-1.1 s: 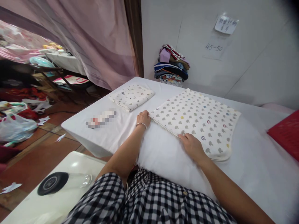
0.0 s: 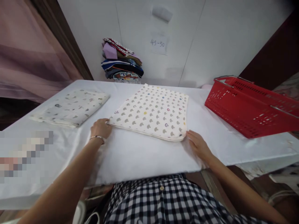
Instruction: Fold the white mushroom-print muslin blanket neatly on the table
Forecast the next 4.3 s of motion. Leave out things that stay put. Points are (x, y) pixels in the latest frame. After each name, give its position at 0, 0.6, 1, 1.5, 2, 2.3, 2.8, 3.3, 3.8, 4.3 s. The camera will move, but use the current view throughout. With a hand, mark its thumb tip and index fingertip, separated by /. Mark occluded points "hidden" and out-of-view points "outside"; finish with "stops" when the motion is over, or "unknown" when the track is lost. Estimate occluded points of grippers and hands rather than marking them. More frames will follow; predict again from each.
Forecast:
left hand: (110, 126)/(111, 121) (181, 144)/(179, 139) (181, 139)/(180, 139) (181, 138)/(180, 139) (180, 137)/(179, 140) (180, 138)/(180, 139) (180, 138)/(179, 138) (181, 137)/(179, 138) (178, 133)/(177, 134) (179, 134)/(179, 136)
right hand: (189, 141)/(185, 135) (191, 136)/(190, 136) (185, 137)/(185, 139) (186, 135)/(187, 138) (183, 136)/(184, 141) (184, 136)/(186, 140) (186, 135)/(187, 139) (185, 136)/(187, 139) (186, 134)/(187, 137) (182, 131)/(180, 135)

